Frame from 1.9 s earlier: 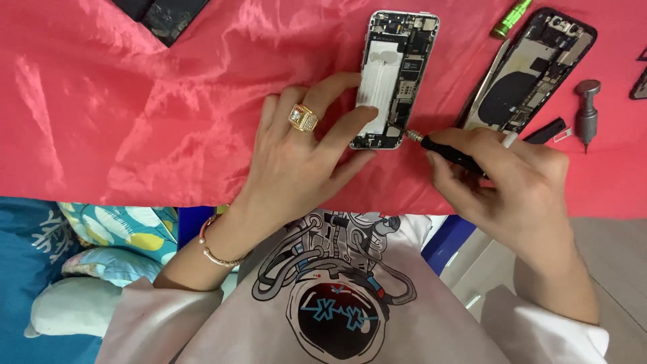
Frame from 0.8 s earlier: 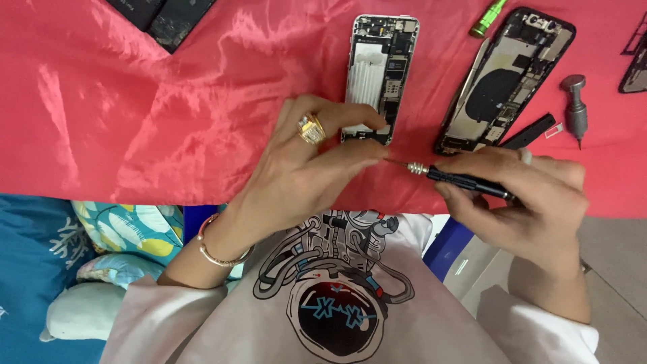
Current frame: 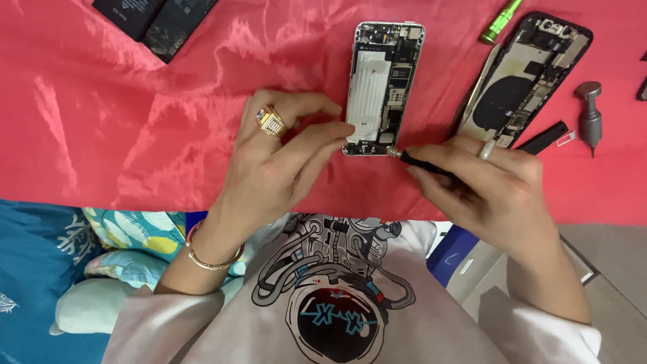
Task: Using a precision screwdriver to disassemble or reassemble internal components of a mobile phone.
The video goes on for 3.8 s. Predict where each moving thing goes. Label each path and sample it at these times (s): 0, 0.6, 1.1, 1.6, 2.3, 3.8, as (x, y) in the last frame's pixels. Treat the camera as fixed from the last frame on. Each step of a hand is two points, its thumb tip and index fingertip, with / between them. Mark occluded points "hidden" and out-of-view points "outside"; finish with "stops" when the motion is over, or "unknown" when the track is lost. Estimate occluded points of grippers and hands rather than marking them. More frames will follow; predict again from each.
black precision screwdriver: (427, 167) (413, 156) (436, 176) (444, 190) (451, 198) (451, 168)
left hand: (340, 136)/(348, 126) (336, 129)/(341, 119) (366, 157)/(352, 136) (378, 167)/(370, 152) (380, 176)/(379, 159) (374, 164)/(365, 131)
right hand: (410, 168)/(412, 154) (393, 161)/(395, 142) (418, 170)/(428, 160) (424, 183)/(433, 174) (428, 197)/(438, 181) (433, 167)/(437, 156)

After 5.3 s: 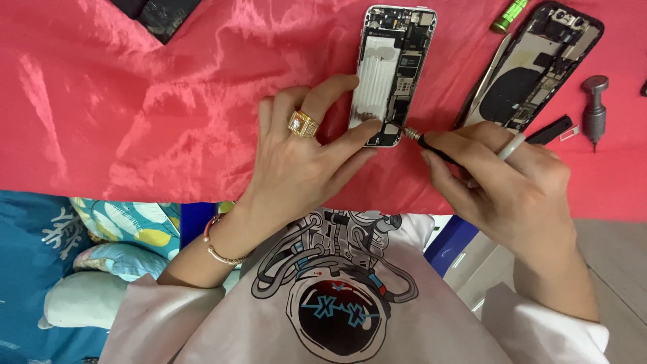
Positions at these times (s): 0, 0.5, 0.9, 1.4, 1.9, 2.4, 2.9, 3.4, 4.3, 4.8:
black precision screwdriver: (443, 156) (420, 150) (402, 146) (393, 140) (398, 145) (397, 143) (425, 157) (441, 161) (455, 174) (460, 173)
left hand: (376, 140)/(375, 120) (378, 143)/(373, 122) (370, 136)/(364, 122) (369, 139)/(362, 121) (363, 133)/(356, 120) (365, 131)/(354, 120) (371, 135)/(364, 118) (378, 136)/(361, 121) (386, 146)/(373, 126) (377, 150)/(376, 143)
right hand: (429, 151)/(430, 140) (436, 141)/(428, 138) (411, 158)/(426, 151) (406, 157)/(413, 136) (424, 153)/(420, 142) (398, 155)/(429, 176) (419, 157)/(430, 136) (433, 160)/(440, 138) (437, 171)/(448, 157) (438, 173)/(449, 153)

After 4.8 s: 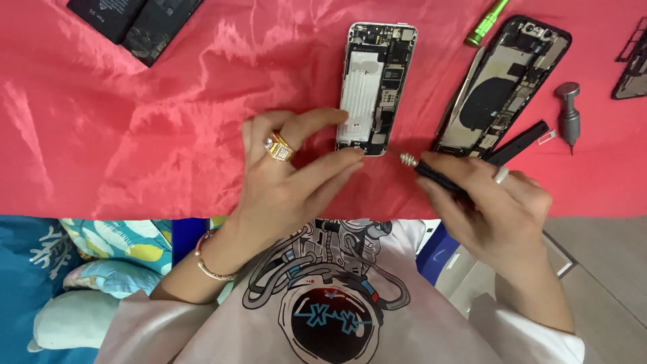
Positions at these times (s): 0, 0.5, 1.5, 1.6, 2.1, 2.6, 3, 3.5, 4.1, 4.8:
black precision screwdriver: (441, 180) (397, 169) (403, 167) (400, 166) (436, 150) (431, 149) (428, 149) (425, 148) (404, 131) (399, 129)
left hand: (361, 160)/(359, 155) (348, 150)/(347, 148) (350, 154)/(350, 152) (350, 156)/(349, 151) (356, 149)/(351, 149) (362, 147)/(374, 153) (361, 147)/(372, 151) (364, 148)/(371, 154) (351, 146)/(365, 157) (344, 147)/(361, 156)
right hand: (420, 181)/(429, 161) (386, 177)/(391, 148) (393, 173)/(394, 146) (388, 172)/(390, 145) (425, 148)/(427, 131) (421, 149)/(423, 128) (420, 147)/(422, 127) (419, 142)/(419, 122) (408, 137)/(444, 149) (459, 145)/(433, 147)

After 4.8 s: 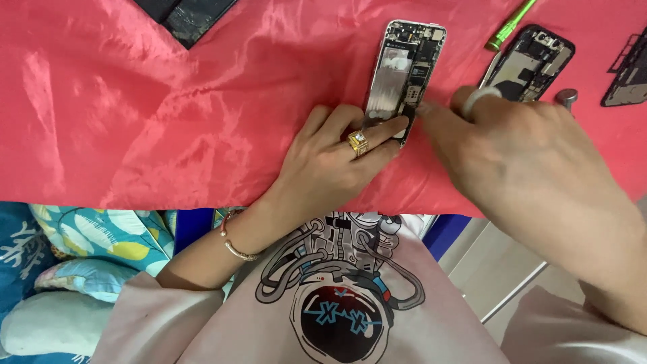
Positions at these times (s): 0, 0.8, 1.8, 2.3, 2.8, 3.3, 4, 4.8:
black precision screwdriver: (429, 119) (424, 117) (501, 158) (508, 186) (509, 234) (510, 241) (505, 238) (475, 229)
left hand: (375, 135)/(391, 145) (371, 133)/(385, 143) (392, 140)/(387, 148) (411, 164)/(416, 158) (447, 219)/(452, 206) (448, 228)/(455, 216) (442, 227)/(454, 217) (424, 235)/(431, 221)
right hand: (488, 135)/(463, 137) (440, 133)/(447, 121) (466, 143)/(474, 128) (485, 181)/(489, 165) (479, 237)/(492, 217) (482, 245)/(494, 222) (478, 243)/(487, 221) (452, 233)/(457, 213)

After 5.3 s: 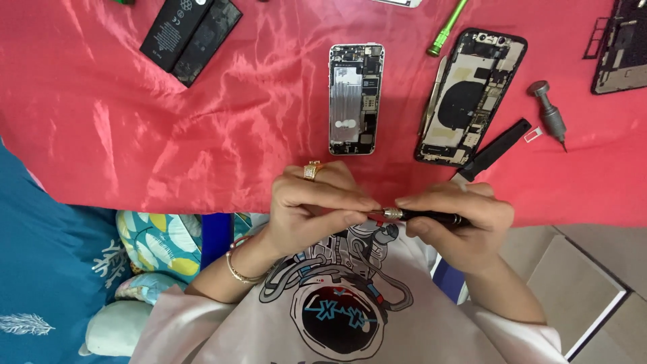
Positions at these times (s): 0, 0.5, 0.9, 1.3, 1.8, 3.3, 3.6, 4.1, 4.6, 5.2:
black precision screwdriver: (425, 216) (432, 221) (427, 215) (430, 216) (424, 208) (413, 156) (411, 153) (412, 153) (407, 152) (379, 151)
left hand: (370, 219)/(374, 207) (372, 222)/(380, 212) (373, 216)/(378, 207) (369, 218)/(377, 212) (370, 210)/(368, 206) (353, 150)/(337, 129) (351, 146)/(347, 133) (350, 144)/(347, 131) (351, 146)/(348, 132) (346, 143)/(342, 135)
right hand: (406, 217)/(404, 204) (414, 219)/(409, 208) (404, 218)/(409, 200) (410, 216)/(409, 204) (412, 213)/(415, 187) (395, 151)/(399, 145) (392, 150)/(399, 144) (391, 147)/(400, 142) (387, 148)/(395, 143) (372, 151)/(384, 144)

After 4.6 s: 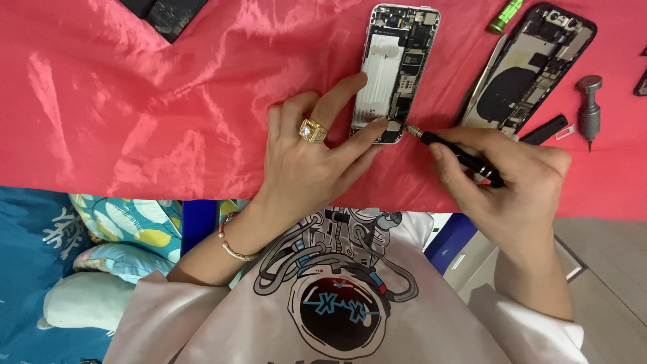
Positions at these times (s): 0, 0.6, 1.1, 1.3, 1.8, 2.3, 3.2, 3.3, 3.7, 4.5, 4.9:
black precision screwdriver: (457, 153) (421, 149) (416, 148) (412, 148) (407, 140) (408, 143) (405, 146) (405, 147) (404, 152) stops
left hand: (381, 135)/(384, 120) (377, 132)/(378, 123) (372, 129)/(371, 122) (372, 131)/(367, 125) (366, 130)/(365, 123) (365, 126)/(365, 120) (366, 125)/(363, 120) (367, 124)/(361, 121) (362, 121)/(359, 118) stops
right hand: (433, 146)/(442, 140) (414, 148)/(429, 140) (407, 142)/(437, 152) (412, 149)/(416, 124) (404, 140)/(438, 145) (408, 143)/(435, 143) (399, 147)/(431, 161) (402, 146)/(434, 168) (403, 150)/(413, 138) (399, 153)/(417, 145) (398, 153)/(411, 135)

